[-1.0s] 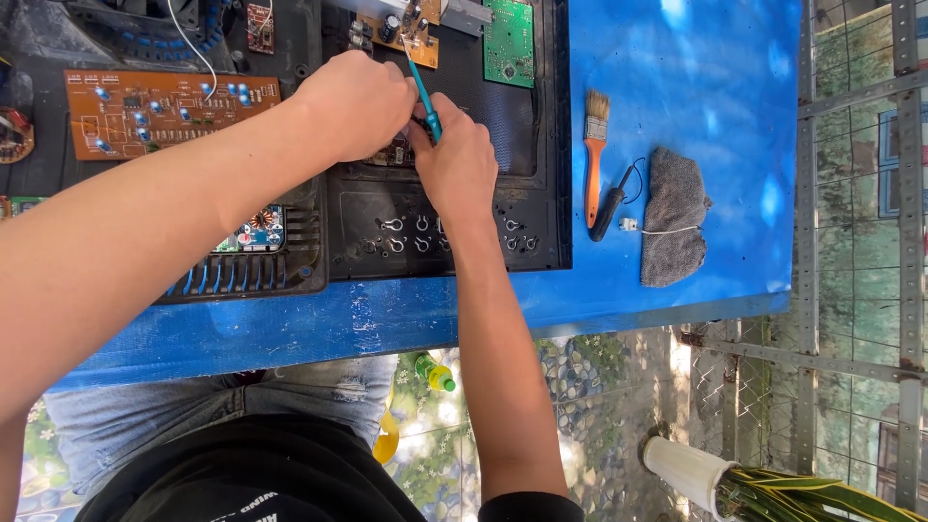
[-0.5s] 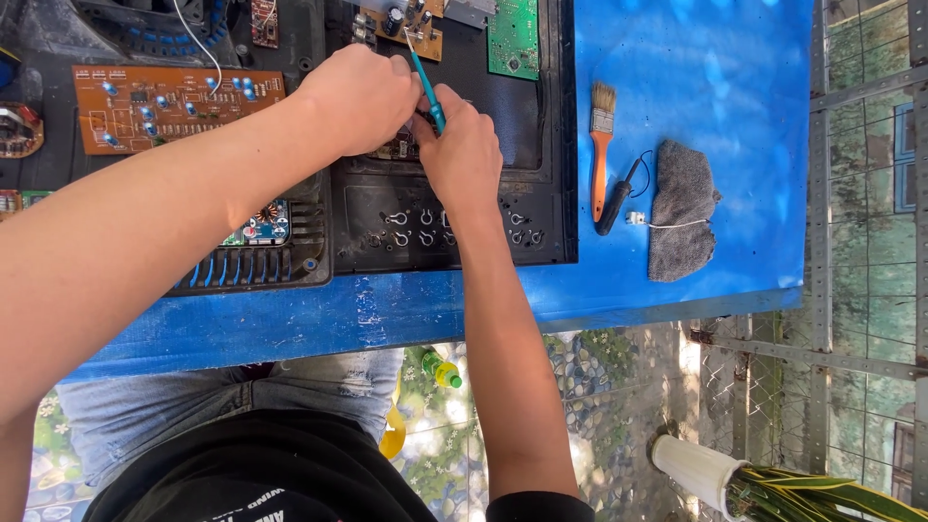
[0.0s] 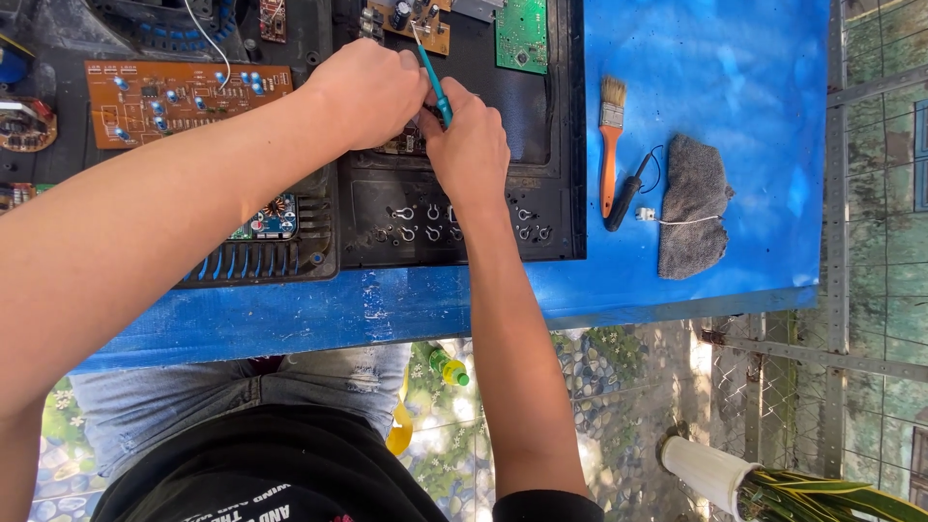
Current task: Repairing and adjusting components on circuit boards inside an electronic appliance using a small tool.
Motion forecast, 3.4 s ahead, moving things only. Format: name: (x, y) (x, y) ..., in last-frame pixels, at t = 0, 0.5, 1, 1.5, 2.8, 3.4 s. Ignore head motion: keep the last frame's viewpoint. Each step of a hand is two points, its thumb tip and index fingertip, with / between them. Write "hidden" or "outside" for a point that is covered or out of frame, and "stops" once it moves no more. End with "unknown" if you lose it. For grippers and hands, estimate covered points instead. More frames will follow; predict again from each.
small teal screwdriver: (434, 81) (433, 80) (449, 77) (548, 220) (506, 284) (525, 222)
left hand: (396, 104)/(393, 93) (400, 110)/(401, 86) (388, 117)/(366, 98) (237, 412)/(227, 378) (233, 449)/(217, 472) (371, 458)/(385, 412)
right hand: (421, 114)/(432, 113) (422, 112)/(432, 116) (432, 97)/(424, 98) (511, 229)/(483, 202) (480, 290)/(457, 272) (507, 246)/(478, 231)

